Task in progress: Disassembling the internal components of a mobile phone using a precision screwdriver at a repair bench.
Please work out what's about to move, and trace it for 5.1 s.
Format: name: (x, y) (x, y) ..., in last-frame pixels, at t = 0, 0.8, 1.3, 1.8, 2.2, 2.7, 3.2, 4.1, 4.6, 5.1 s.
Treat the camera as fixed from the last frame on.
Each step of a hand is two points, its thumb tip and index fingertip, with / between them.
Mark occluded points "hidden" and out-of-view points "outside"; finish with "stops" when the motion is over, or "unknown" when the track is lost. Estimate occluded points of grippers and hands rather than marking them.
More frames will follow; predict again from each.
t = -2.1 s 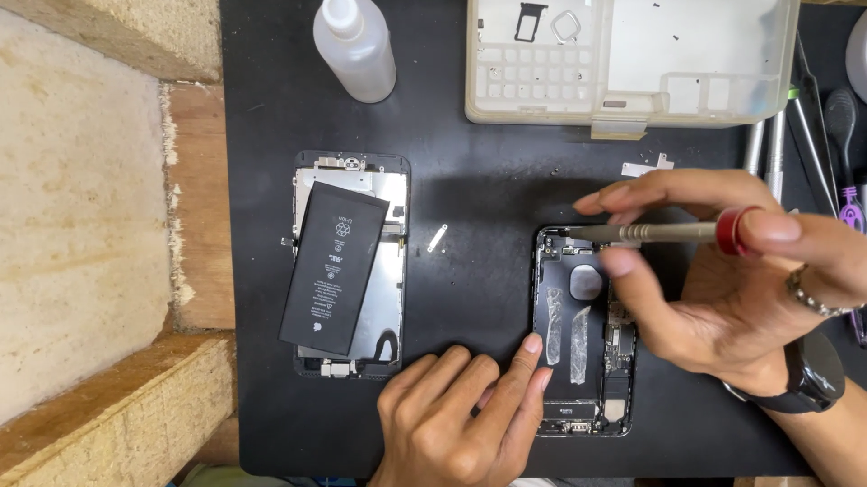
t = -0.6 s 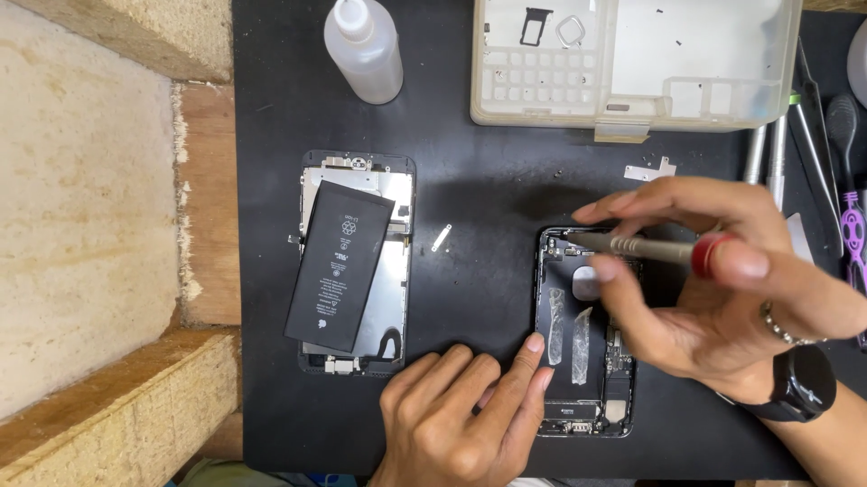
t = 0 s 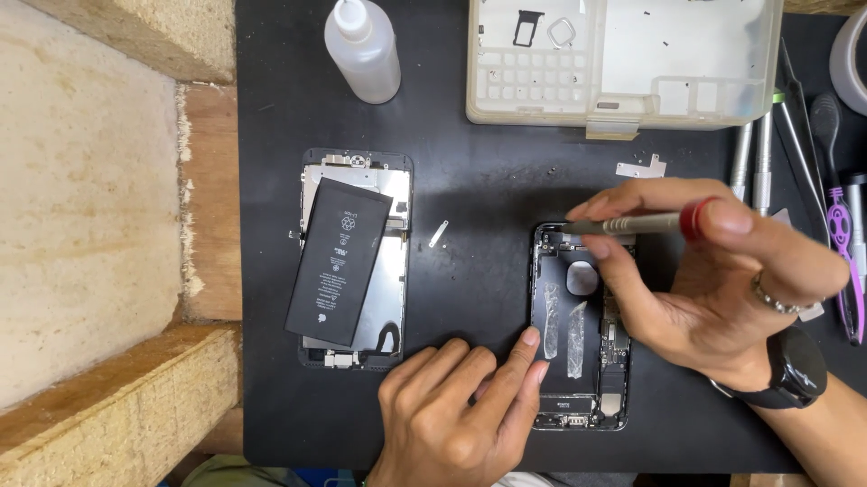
silver precision screwdriver with red cap: (637, 225) (659, 214) (665, 215) (650, 223) (637, 234) (635, 243) (645, 217) (648, 221) (657, 220) (648, 228)
right hand: (585, 223)/(700, 197) (604, 218)/(651, 194) (598, 216)/(688, 175) (703, 221)/(608, 234) (680, 238)/(586, 237) (571, 257)/(589, 208) (589, 222)/(730, 193) (592, 225)/(745, 196) (593, 218)/(607, 230) (579, 227)/(724, 203)

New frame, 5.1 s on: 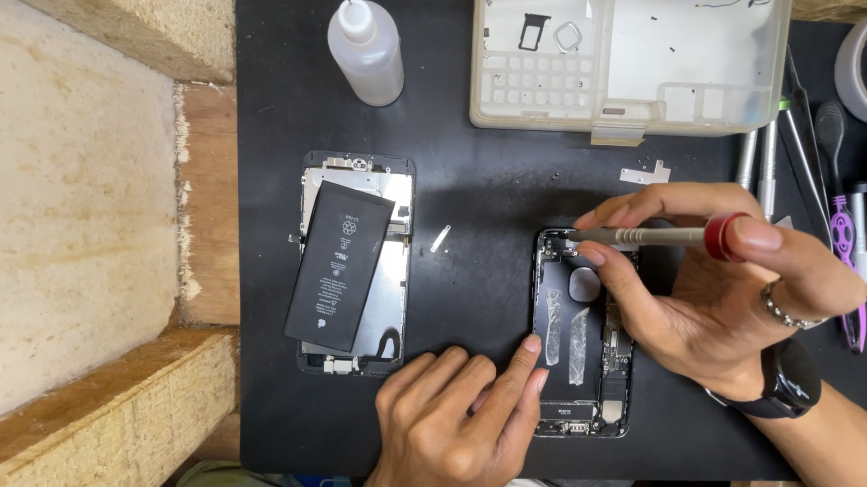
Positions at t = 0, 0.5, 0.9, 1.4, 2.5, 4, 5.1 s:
silver precision screwdriver with red cap: (653, 235) (648, 250) (641, 252) (655, 242) (663, 233) (649, 244) (664, 232)
right hand: (582, 232)/(732, 212) (601, 247)/(736, 234) (566, 266)/(722, 264) (592, 243)/(746, 236) (595, 234)/(766, 224) (717, 243)/(593, 237) (599, 236)/(772, 213)

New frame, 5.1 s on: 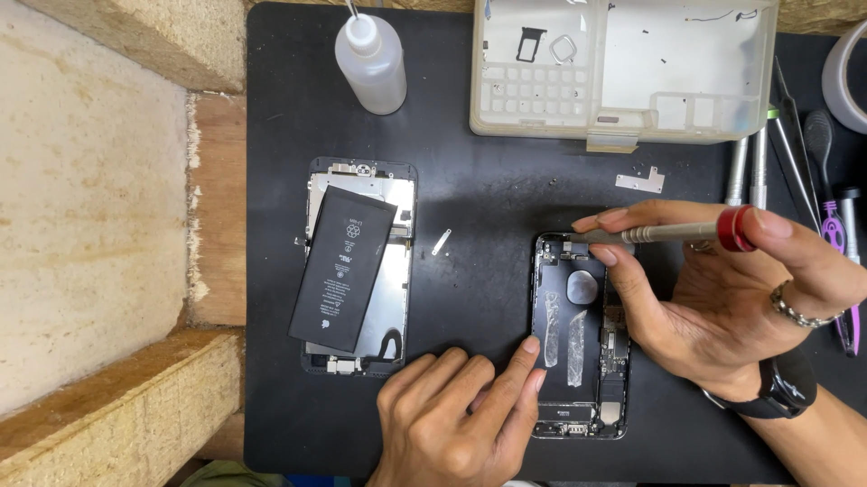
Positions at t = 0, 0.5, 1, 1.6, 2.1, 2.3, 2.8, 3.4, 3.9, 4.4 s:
silver precision screwdriver with red cap: (656, 234) (630, 253) (655, 224) (698, 208) (715, 174) (763, 160) (778, 61) (713, 251) (621, 320) (715, 249)
left hand: (535, 363)/(536, 344) (535, 363)/(536, 343) (537, 366)/(537, 346) (539, 367)/(540, 348) (567, 385)/(539, 338) (554, 376)/(539, 339) (550, 369)/(538, 339) (527, 385)/(510, 337) (487, 382)/(505, 364) (548, 400)/(505, 344)
right hand: (594, 239)/(753, 214) (579, 250)/(688, 240) (604, 230)/(721, 219) (631, 222)/(803, 178) (675, 170)/(834, 102) (721, 155)/(839, 122) (751, 44)/outside (675, 264)/(794, 201) (588, 329)/(703, 237) (653, 257)/(722, 246)

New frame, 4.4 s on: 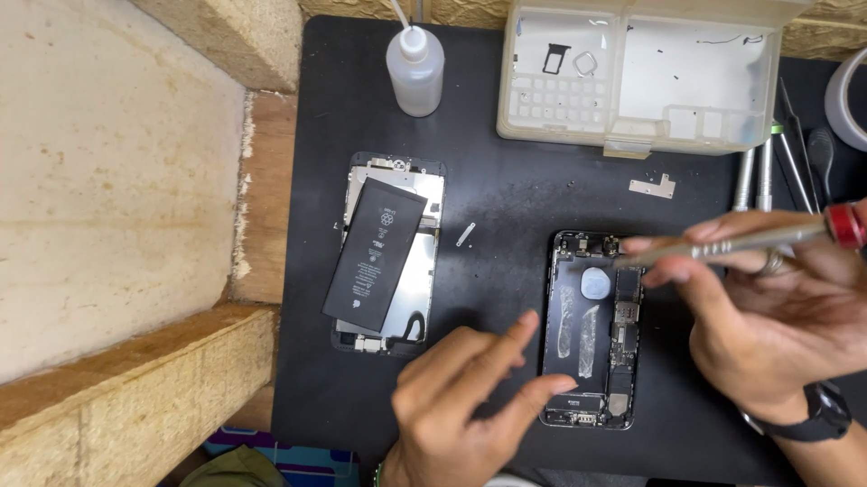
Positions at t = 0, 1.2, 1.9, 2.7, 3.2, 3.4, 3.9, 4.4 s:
silver precision screwdriver with red cap: (725, 246) (693, 218) (635, 273) (621, 276) (616, 274) (613, 280) (614, 278) (696, 225)
tiny dark screw: hidden hidden (522, 325) (511, 327) (511, 328) (512, 328) (512, 325) (476, 301)
left hand: (569, 377)/(532, 322) (566, 356)/(564, 335) (517, 338)/(496, 314) (510, 329)/(501, 325) (520, 339)/(501, 311) (506, 332)/(502, 323) (499, 327)/(503, 326) (464, 300)/(476, 303)
right hand: (667, 254)/(731, 243) (638, 220)/(785, 178) (614, 285)/(731, 206) (593, 289)/(712, 210) (592, 287)/(704, 211) (588, 292)/(702, 212) (582, 288)/(660, 226) (672, 223)/(714, 224)

